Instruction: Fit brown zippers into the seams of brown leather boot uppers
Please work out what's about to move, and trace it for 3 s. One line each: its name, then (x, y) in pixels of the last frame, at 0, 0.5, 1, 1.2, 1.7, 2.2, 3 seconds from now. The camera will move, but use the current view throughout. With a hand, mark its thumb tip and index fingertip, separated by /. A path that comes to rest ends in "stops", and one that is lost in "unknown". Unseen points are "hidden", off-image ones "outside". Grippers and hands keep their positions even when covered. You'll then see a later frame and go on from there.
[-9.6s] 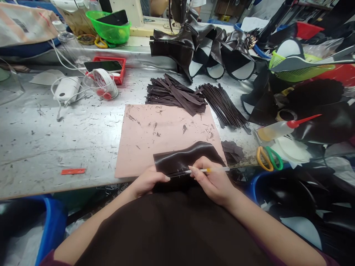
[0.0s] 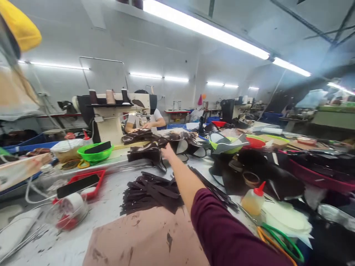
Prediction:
brown zipper: hidden hidden hidden (171, 207) outside outside outside
right hand: (160, 140)/(160, 140) (209, 186)/(204, 186) (158, 200)/(161, 196) (161, 199)/(163, 198) outside outside outside

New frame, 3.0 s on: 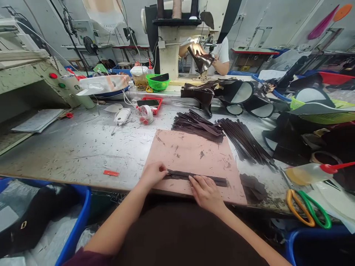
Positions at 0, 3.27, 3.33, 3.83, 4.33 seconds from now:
brown zipper: (194, 177) (187, 182) (187, 182) hidden hidden
brown leather boot upper with gold buckle: hidden (230, 170) (228, 169) (237, 189) (249, 193)
left hand: (166, 172)/(166, 173) (181, 109)/(191, 113) (165, 106)/(190, 114) (158, 185)/(176, 167) (184, 196)/(191, 192)
right hand: (195, 186)/(190, 177) (280, 179)/(247, 163) (261, 181)/(242, 161) (293, 183)/(283, 170) unknown

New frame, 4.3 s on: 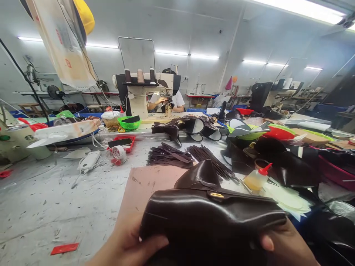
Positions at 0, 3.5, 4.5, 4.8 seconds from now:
brown zipper: hidden (174, 220) (182, 215) (182, 214)
brown leather boot upper with gold buckle: (208, 218) (170, 187) stops
left hand: (159, 242)/(165, 234) (167, 238)/(162, 219) (187, 251)/(186, 223) (190, 250)/(187, 223)

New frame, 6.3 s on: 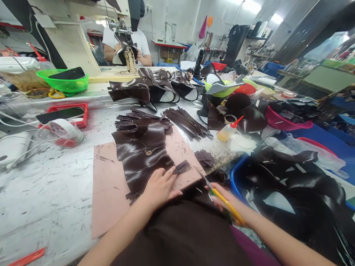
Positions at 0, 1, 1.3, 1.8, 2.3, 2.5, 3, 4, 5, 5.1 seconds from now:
brown zipper: (166, 176) (158, 181) (159, 180) (164, 178) (158, 184) (157, 184) (160, 188) (150, 162) (151, 165) (157, 169)
brown leather boot upper with gold buckle: (144, 155) (143, 155) (145, 153) (148, 152) (148, 156) (148, 156) (149, 157) (166, 187) (162, 179) (165, 188)
scissors with yellow and green handles: (220, 198) (226, 186) (222, 178) (221, 144) (225, 154) stops
left hand: (181, 192)/(176, 174) (179, 189)/(177, 174) (178, 185)/(177, 172) (173, 176)/(178, 170) (177, 172)/(177, 174) (178, 173)/(178, 174) (181, 181)/(179, 178) (71, 175)/(82, 165) (132, 173)/(132, 170) (134, 176)/(134, 174)
right hand: (210, 194)/(206, 184) (215, 175)/(210, 180) (223, 179)/(221, 165) (218, 151)/(217, 148) (183, 171)/(181, 174) (181, 173)/(181, 174) (199, 181)/(199, 182) (194, 112)/(170, 118) (186, 189)/(178, 189) (191, 196)/(187, 196)

